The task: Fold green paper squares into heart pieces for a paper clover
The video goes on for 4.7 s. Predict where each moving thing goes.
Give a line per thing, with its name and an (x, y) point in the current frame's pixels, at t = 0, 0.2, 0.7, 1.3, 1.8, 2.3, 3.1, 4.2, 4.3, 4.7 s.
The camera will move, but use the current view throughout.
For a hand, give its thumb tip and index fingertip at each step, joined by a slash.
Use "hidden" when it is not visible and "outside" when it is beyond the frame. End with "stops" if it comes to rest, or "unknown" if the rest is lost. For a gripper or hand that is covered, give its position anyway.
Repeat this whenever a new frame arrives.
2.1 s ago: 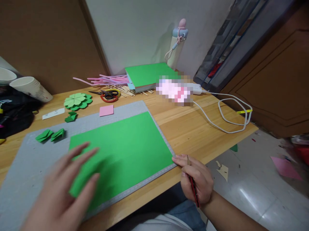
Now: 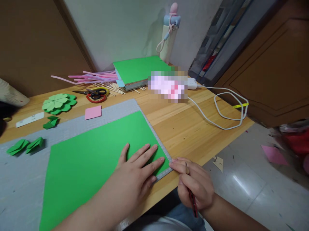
left hand: (152, 176)/(166, 161) (133, 145)/(135, 134) (137, 124)/(125, 118) (136, 118)/(128, 121) (137, 118)/(129, 121) (136, 118)/(129, 121) stops

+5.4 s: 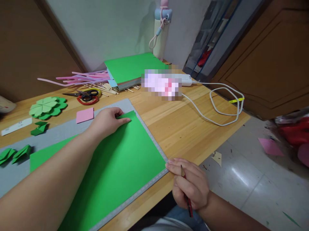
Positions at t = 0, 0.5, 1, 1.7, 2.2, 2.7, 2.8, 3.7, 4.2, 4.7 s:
large green paper sheet: (99, 164) (97, 169) (91, 170) stops
red and black pencil: (187, 192) (186, 190) (186, 138) (168, 135) (169, 135) (169, 135) (168, 135) (199, 197) (190, 203) (182, 209)
left hand: (130, 119)/(122, 118) (152, 165)/(159, 155) (158, 173)/(156, 154) (159, 172)/(156, 156) (158, 172)/(156, 156) (158, 172)/(156, 156) (159, 172)/(156, 156) (145, 175)/(155, 154) (145, 177)/(154, 155) (147, 179)/(155, 155)
right hand: (179, 181)/(173, 183) (178, 179)/(170, 180) (171, 130)/(162, 142) (151, 132)/(163, 140) (153, 132)/(165, 140) (153, 132)/(164, 141) (153, 133)/(163, 141) (184, 187)/(178, 183) (179, 192)/(175, 197) (171, 198)/(169, 203)

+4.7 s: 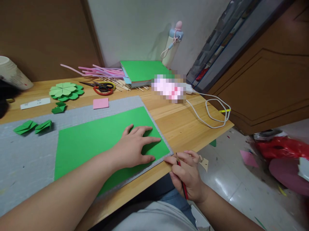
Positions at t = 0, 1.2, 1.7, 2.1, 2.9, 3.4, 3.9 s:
large green paper sheet: (109, 144) (109, 144) (109, 144) (109, 144) (109, 144) (111, 149) (111, 151)
red and black pencil: (182, 178) (185, 174) (175, 161) (173, 162) (173, 163) (184, 175) (181, 178)
right hand: (174, 171)/(172, 174) (176, 173)/(166, 162) (160, 153)/(173, 166) (159, 155)/(172, 168) (161, 154)/(173, 166) (174, 173)/(166, 165) (171, 175)/(165, 170)

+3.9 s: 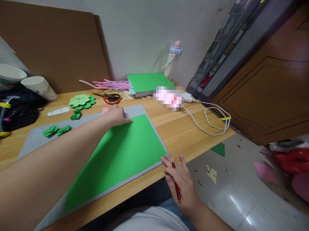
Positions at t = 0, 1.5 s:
left hand: (132, 121)/(123, 116) (98, 125)/(93, 124)

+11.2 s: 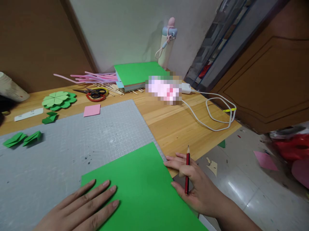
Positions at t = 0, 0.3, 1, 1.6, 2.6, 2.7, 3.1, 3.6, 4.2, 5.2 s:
red and black pencil: (187, 171) (187, 170) (186, 169) (191, 148) (184, 153) (182, 154) (181, 156) (181, 156) (180, 155) (188, 158)
right hand: (176, 182)/(170, 168) (176, 181)/(170, 168) (175, 180)/(168, 166) (185, 144)/(177, 146) (170, 145)/(181, 160) (169, 145)/(181, 161) (167, 147)/(179, 162) (167, 149)/(182, 162) (166, 148)/(180, 162) (174, 157)/(172, 159)

